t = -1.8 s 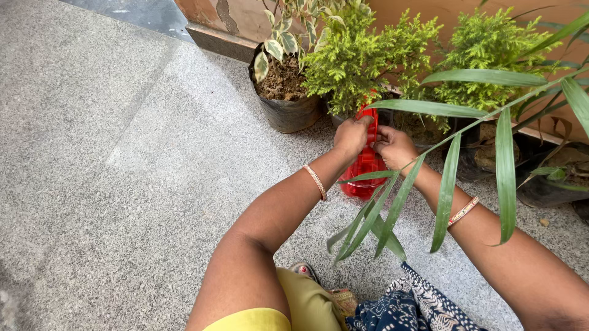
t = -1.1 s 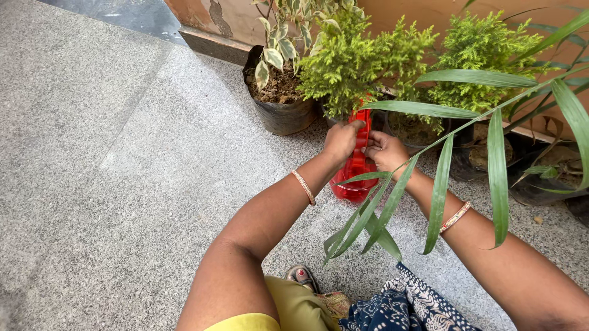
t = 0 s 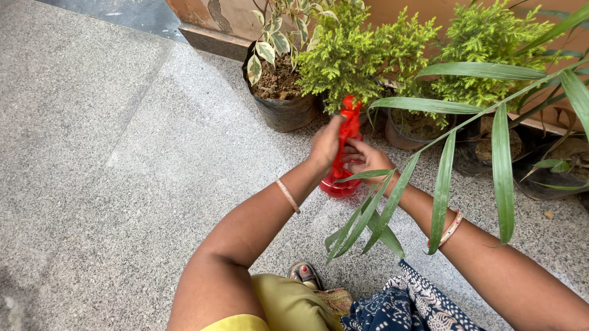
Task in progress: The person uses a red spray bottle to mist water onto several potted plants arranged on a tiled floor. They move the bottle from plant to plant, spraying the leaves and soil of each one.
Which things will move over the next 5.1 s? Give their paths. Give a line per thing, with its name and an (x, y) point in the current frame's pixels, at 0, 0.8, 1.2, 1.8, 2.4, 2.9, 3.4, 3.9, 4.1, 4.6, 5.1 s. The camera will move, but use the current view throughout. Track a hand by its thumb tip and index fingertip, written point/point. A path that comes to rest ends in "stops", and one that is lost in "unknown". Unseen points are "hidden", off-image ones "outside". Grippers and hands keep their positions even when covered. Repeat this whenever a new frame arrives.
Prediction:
red spray bottle: (345, 151) (292, 137) (294, 136) (299, 138) (304, 143) (317, 156) (338, 155) (339, 154) (341, 154) (345, 152) (350, 158)
left hand: (341, 117)/(353, 126) (286, 97)/(287, 105) (289, 100)/(291, 106) (291, 101)/(293, 106) (300, 102)/(306, 113) (312, 118)/(322, 130) (341, 116)/(348, 129) (345, 115)/(344, 123) (343, 115)/(344, 123) (347, 117)/(346, 123) (357, 122)/(356, 129)
right hand: (349, 168)/(342, 140) (302, 170)/(296, 127) (301, 173)/(298, 128) (305, 175)/(302, 129) (312, 178)/(307, 137) (319, 188)/(320, 150) (339, 189)/(345, 143) (340, 179)/(349, 142) (345, 178)/(351, 143) (349, 177)/(356, 141) (363, 182)/(362, 153)

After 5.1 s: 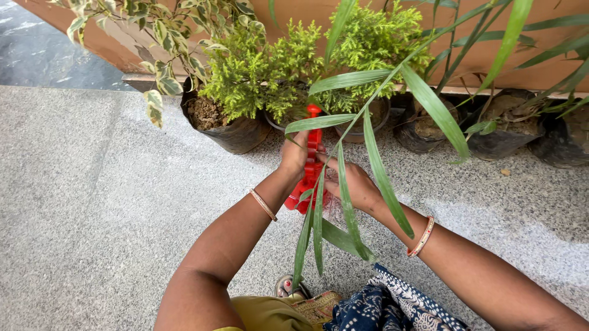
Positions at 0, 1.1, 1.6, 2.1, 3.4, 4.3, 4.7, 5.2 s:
red spray bottle: (311, 161) (353, 162) (353, 161) (356, 161) stops
left hand: (309, 123)/(314, 129) (357, 124)/(366, 128) (358, 125)/(365, 129) (358, 125)/(364, 133) (362, 133)/(359, 140) (361, 132)/(354, 140) (359, 133)/(354, 140) (358, 138)/(355, 143)
right hand: (325, 183)/(320, 154) (362, 170)/(370, 137) (363, 173)/(371, 138) (366, 173)/(379, 134) (366, 174)/(376, 134) (367, 172)/(373, 134) stops

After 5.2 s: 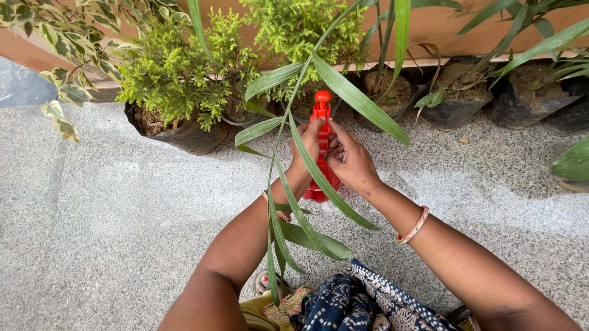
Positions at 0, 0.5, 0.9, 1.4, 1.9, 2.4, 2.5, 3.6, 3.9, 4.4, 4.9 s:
red spray bottle: (322, 149) (347, 150) (386, 147) stops
left hand: (319, 122)/(318, 128) (349, 119)/(354, 126) (387, 109)/(392, 113) (388, 114)/(391, 114) (388, 114)/(391, 116) (392, 115)/(391, 119) (392, 115)/(389, 120) (388, 113)/(390, 122) (390, 115)/(388, 120) (388, 113)/(388, 118) (389, 111)/(387, 120)
right hand: (330, 158)/(331, 120) (368, 137)/(361, 135) (406, 123)/(400, 127) (409, 118)/(395, 126) (406, 120)/(394, 131) (406, 119)/(394, 131) (407, 119)/(395, 129) (401, 123)/(393, 133) stops

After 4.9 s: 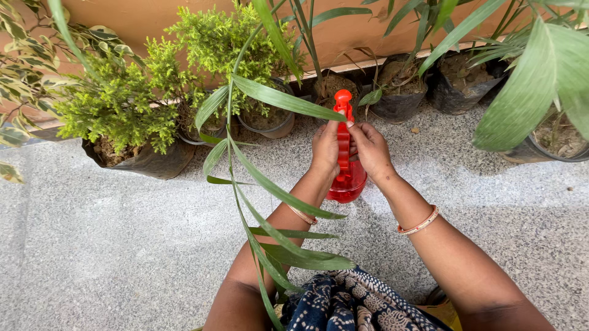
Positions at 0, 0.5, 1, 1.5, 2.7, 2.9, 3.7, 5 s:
red spray bottle: (344, 150) (344, 152) (344, 152) (346, 147) (398, 132) stops
left hand: (339, 116)/(341, 124) (341, 120)/(342, 125) (340, 119)/(339, 128) (342, 115)/(348, 123) (411, 93)/(409, 107) (417, 94)/(413, 104) (415, 96)/(409, 106) (410, 97)/(402, 106)
right hand: (352, 123)/(349, 135) (353, 127)/(348, 134) (354, 124)/(349, 133) (356, 123)/(352, 132) (422, 100)/(414, 113) (426, 100)/(415, 109) (427, 99)/(419, 112) (420, 109)/(411, 113)

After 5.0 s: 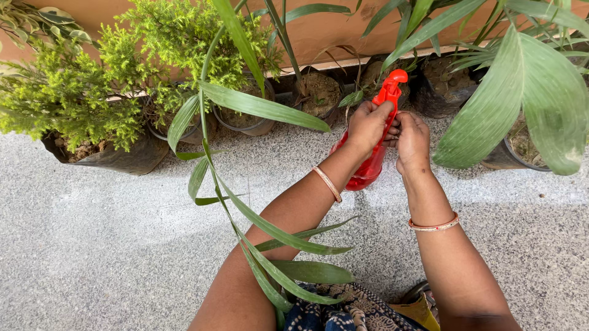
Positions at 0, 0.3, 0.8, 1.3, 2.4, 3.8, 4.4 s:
red spray bottle: (376, 136) (375, 135) (374, 136) (373, 138) (374, 140) (454, 124) (468, 130)
left hand: (392, 102)/(384, 111) (390, 103)/(381, 114) (389, 104)/(380, 116) (390, 108)/(381, 118) (394, 111)/(387, 119) (474, 101)/(478, 98) (481, 103)/(488, 89)
right hand: (402, 114)/(393, 117) (400, 116)/(392, 121) (400, 118)/(391, 120) (399, 120)/(391, 124) (402, 120)/(396, 124) (490, 95)/(472, 107) (511, 113)/(488, 109)

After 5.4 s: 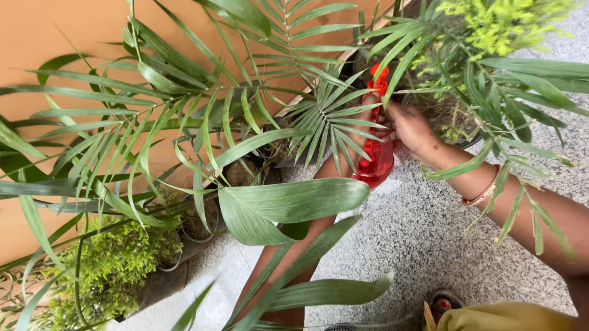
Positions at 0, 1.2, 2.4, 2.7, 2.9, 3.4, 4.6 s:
red spray bottle: (375, 134) (380, 134) (394, 167) (392, 168) (392, 165) stops
left hand: (373, 92)/(378, 95) (370, 101)/(379, 113) (399, 128)/(395, 144) (393, 131)/(393, 144) (395, 129)/(394, 147) (401, 129)/(400, 144) (396, 126)/(398, 142)
right hand: (387, 99)/(376, 111) (384, 107)/(378, 111) (411, 138)/(402, 148) (407, 141)/(399, 150) stops

